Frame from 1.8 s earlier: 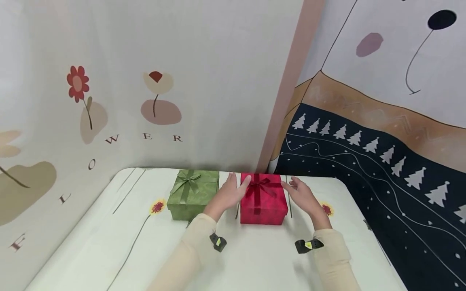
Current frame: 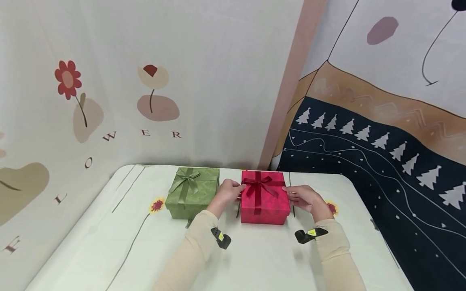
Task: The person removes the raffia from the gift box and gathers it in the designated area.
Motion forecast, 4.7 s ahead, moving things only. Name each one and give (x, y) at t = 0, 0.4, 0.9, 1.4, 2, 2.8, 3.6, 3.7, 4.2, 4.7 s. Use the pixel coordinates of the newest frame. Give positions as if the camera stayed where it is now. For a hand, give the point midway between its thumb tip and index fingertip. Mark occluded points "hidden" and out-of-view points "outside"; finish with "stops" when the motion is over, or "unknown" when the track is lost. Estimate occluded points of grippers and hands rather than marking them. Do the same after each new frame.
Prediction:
red gift box lid with bow: (264, 190) (265, 189) (264, 190) (265, 188) (266, 182) (271, 209) (271, 251) (270, 252) (268, 256) (270, 260)
left hand: (238, 189) (238, 188) (238, 188) (239, 187) (239, 178) (237, 209) (231, 250) (231, 254) (231, 261) (233, 265)
right hand: (277, 191) (277, 189) (276, 189) (277, 188) (280, 180) (290, 206) (290, 257) (290, 258) (289, 263) (288, 269)

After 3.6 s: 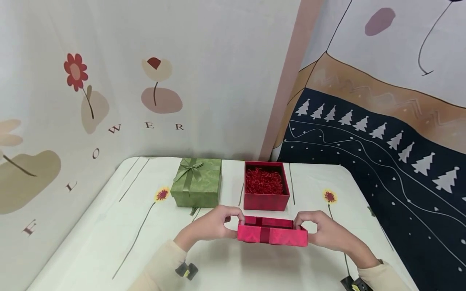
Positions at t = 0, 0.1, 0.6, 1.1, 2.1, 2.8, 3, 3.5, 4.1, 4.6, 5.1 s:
red gift box lid with bow: (272, 232) (271, 233) (269, 238) (271, 243) (269, 246) (270, 246) (270, 245) (270, 246) (261, 246) stops
left hand: (234, 233) (234, 236) (234, 244) (235, 248) (236, 252) (237, 251) (237, 251) (238, 249) (204, 233) (158, 192) (161, 176)
right hand: (290, 238) (290, 239) (289, 245) (288, 251) (288, 254) (286, 256) (287, 255) (285, 251) (257, 223) (224, 175) (215, 168)

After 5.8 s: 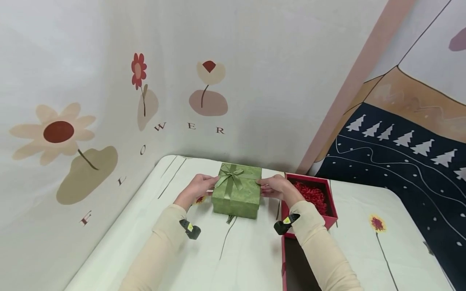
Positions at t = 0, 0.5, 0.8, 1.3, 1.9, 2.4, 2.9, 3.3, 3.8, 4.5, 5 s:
green gift box lid with bow: (237, 184) (238, 184) (237, 183) (238, 182) (239, 177) (243, 182) (244, 197) (248, 208) (250, 214) (233, 243) (231, 249)
left hand: (212, 179) (212, 179) (212, 178) (211, 177) (212, 172) (212, 175) (211, 189) (212, 205) (214, 210) (201, 242) (198, 248)
right hand: (252, 183) (251, 185) (251, 184) (252, 182) (253, 176) (263, 178) (267, 190) (269, 202) (274, 203) (256, 251) (252, 258)

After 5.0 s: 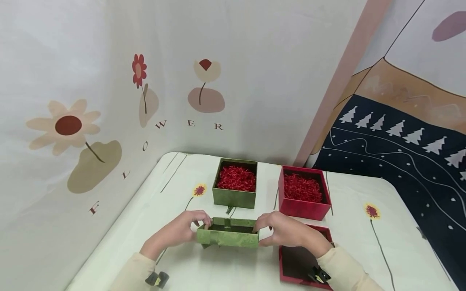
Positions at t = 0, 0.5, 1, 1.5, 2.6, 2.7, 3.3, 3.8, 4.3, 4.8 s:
green gift box lid with bow: (229, 233) (229, 237) (227, 242) (228, 245) stops
left hand: (198, 235) (190, 238) (192, 240) (194, 243) (200, 235) (201, 226) (236, 196) (276, 185) stops
right hand: (249, 243) (249, 252) (248, 256) (248, 260) (246, 249) (249, 240) (275, 184) (289, 178) (285, 190) (285, 194)

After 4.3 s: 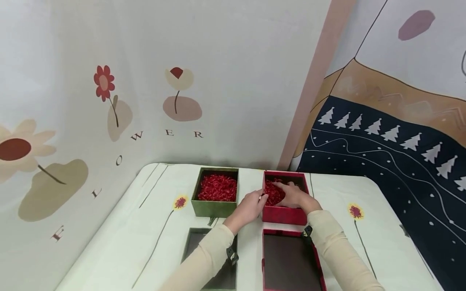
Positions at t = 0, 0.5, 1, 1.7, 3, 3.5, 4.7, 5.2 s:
bunch of red raffia: (277, 194) (276, 194) (276, 196) (289, 194) (344, 214) stops
left hand: (260, 193) (260, 193) (261, 195) (261, 195) (261, 196) (261, 196) (229, 192) (189, 193)
right hand: (268, 196) (268, 200) (270, 197) (285, 185) (341, 203) (337, 209) (286, 170) (223, 169)

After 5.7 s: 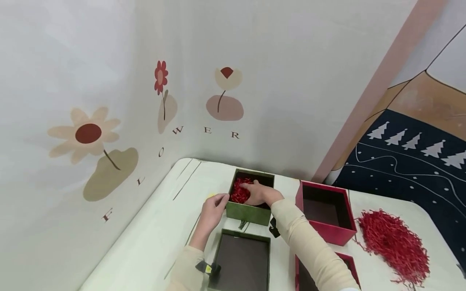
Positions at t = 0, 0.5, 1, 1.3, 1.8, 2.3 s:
right hand: (235, 195) (239, 198) (238, 199) (237, 197) (238, 179) unknown

